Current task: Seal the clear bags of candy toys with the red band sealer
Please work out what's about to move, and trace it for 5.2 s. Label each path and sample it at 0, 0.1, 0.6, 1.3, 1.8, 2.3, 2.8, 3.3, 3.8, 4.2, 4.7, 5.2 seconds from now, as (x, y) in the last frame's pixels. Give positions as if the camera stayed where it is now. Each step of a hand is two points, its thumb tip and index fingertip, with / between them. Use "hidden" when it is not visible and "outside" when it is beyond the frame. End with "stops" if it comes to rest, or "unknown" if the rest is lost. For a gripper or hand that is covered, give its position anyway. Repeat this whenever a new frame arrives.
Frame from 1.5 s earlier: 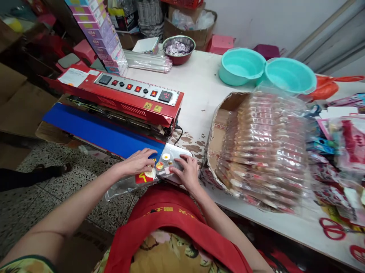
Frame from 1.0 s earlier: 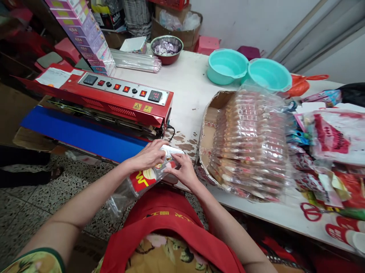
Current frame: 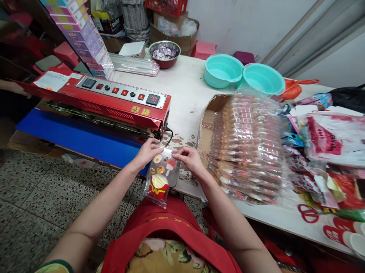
clear bag of candy toys: (160, 179) (161, 178) (153, 165) (116, 150) hidden hidden hidden hidden hidden hidden hidden hidden
clear bag of candy toys: hidden hidden hidden hidden (260, 192) (288, 216) (174, 174) (169, 174) (166, 176) (158, 173) (145, 159) (113, 146)
left hand: (165, 149)/(161, 147) (164, 149)/(162, 149) (158, 140)/(154, 141) (153, 146)/(148, 137) (228, 192)/(234, 193) (238, 163)/(228, 137) (180, 165)/(176, 159) (182, 162)/(173, 156) (176, 150)/(173, 150) (164, 141)/(162, 146) (149, 140)/(146, 138) (142, 140)/(136, 131)
right hand: (173, 155)/(178, 157) (172, 154)/(176, 155) (168, 143)/(172, 140) (216, 192)/(221, 183) (257, 210)/(253, 203) (278, 159)/(275, 162) (194, 159)/(198, 161) (188, 162)/(191, 164) (182, 159)/(184, 159) (174, 151)/(178, 153) (161, 135)/(167, 135) (232, 154)/(229, 150)

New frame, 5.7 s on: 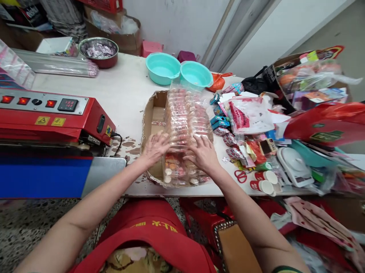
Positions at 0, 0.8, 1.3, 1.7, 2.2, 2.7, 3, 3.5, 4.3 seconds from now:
clear bag of candy toys: (179, 143) (102, 172) (86, 189) (87, 181) (84, 178) (85, 178) (87, 177) (88, 177) (91, 176)
left hand: (166, 148)/(172, 148) (95, 176)/(101, 165) (63, 200)/(73, 187) (42, 195)/(46, 189) (67, 184)/(57, 170) (95, 186)/(93, 169) stops
right hand: (183, 157)/(187, 150) (126, 135)/(131, 141) (106, 165)/(120, 166) (116, 160)/(129, 162) (107, 159)/(107, 156) (112, 150)/(116, 150) (111, 156)/(117, 157) (104, 165)/(106, 160) (109, 152)/(110, 152)

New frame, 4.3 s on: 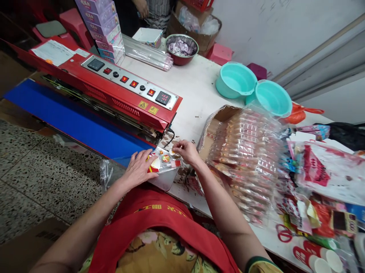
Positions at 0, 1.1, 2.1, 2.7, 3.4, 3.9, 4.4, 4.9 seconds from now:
clear bag of candy toys: (154, 162) (152, 167) (153, 171) (157, 172) (162, 171) (154, 178) (151, 181) (149, 174)
left hand: (156, 173)/(157, 157) (154, 177)/(154, 159) (154, 173)/(158, 170) (155, 168)/(156, 170) (160, 165)/(161, 167) (162, 163)/(162, 162) (163, 153)/(164, 149) (159, 142)/(155, 144)
right hand: (174, 148)/(174, 149) (166, 154)/(172, 148) (166, 153)/(170, 149) (168, 151)/(170, 148) (166, 151)/(170, 146) (165, 159)/(166, 150) (163, 163)/(162, 163) (165, 153)/(167, 154)

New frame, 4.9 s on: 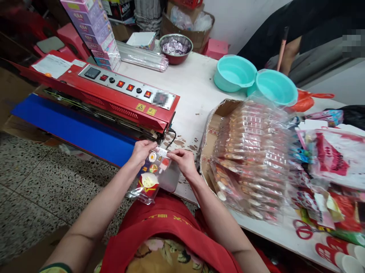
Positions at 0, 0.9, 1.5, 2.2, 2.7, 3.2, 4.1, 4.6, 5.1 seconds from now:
clear bag of candy toys: (149, 177) (128, 151) (111, 142) (74, 122) (74, 122) hidden hidden hidden hidden
clear bag of candy toys: hidden hidden (303, 179) hidden (155, 170) (130, 147) (41, 131) (41, 131) hidden
clear bag of candy toys: hidden hidden hidden hidden hidden (245, 154) (212, 177) (159, 174) (127, 154)
left hand: (160, 143)/(156, 145) (123, 135)/(113, 130) (235, 165)/(241, 167) (201, 145)/(196, 143) (156, 144)/(153, 143) (124, 131)/(113, 130) (216, 139)/(207, 138) (160, 139)/(158, 142) (125, 133)/(118, 131)
right hand: (167, 154)/(169, 154) (186, 155)/(188, 152) (250, 181)/(257, 174) (218, 149)/(218, 148) (168, 140)/(174, 139) (228, 157)/(237, 147) (229, 152)/(230, 149) (171, 145)/(175, 143) (198, 144)/(206, 134)

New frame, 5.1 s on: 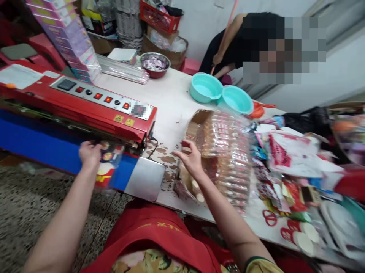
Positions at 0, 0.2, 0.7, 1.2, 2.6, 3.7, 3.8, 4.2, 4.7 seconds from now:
clear bag of candy toys: (107, 165) (86, 159) (86, 159) (86, 159) hidden hidden hidden hidden hidden
clear bag of candy toys: hidden (225, 152) (250, 174) hidden (124, 173) (52, 143) (52, 143) (52, 143) hidden
clear bag of candy toys: hidden hidden hidden hidden hidden (210, 149) (200, 155) (158, 177) (147, 180)
left hand: (105, 144)/(97, 142) (113, 145)/(102, 140) (165, 155)/(162, 148) (170, 172)/(169, 159) (138, 153)/(135, 151) (164, 152)/(162, 146) (179, 148)/(175, 137) (167, 163)/(163, 156) (159, 161)/(154, 156)
right hand: (175, 151)/(182, 141) (220, 156)/(224, 152) (236, 148)/(235, 148) (188, 168)/(190, 168) (148, 148)/(157, 148) (234, 140)/(233, 140) (228, 141)/(228, 139) (179, 156)/(180, 156) (166, 160)/(167, 162)

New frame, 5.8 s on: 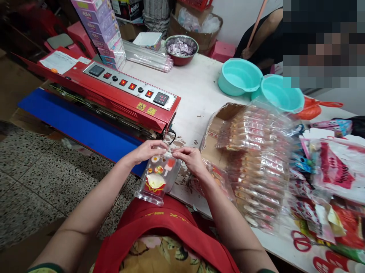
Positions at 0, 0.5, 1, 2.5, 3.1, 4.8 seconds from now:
clear bag of candy toys: (217, 180) (217, 180) (217, 180) (237, 189) (216, 175) (121, 143)
left hand: (167, 151)/(167, 149) (159, 144)/(157, 143) (158, 137)/(156, 142) (230, 174)/(229, 177) (214, 168)/(214, 156) (120, 130)/(109, 123)
right hand: (173, 154)/(174, 153) (169, 151)/(171, 152) (169, 148)/(172, 147) (231, 203)/(236, 186) (235, 160)/(244, 143) (235, 146)/(243, 141)

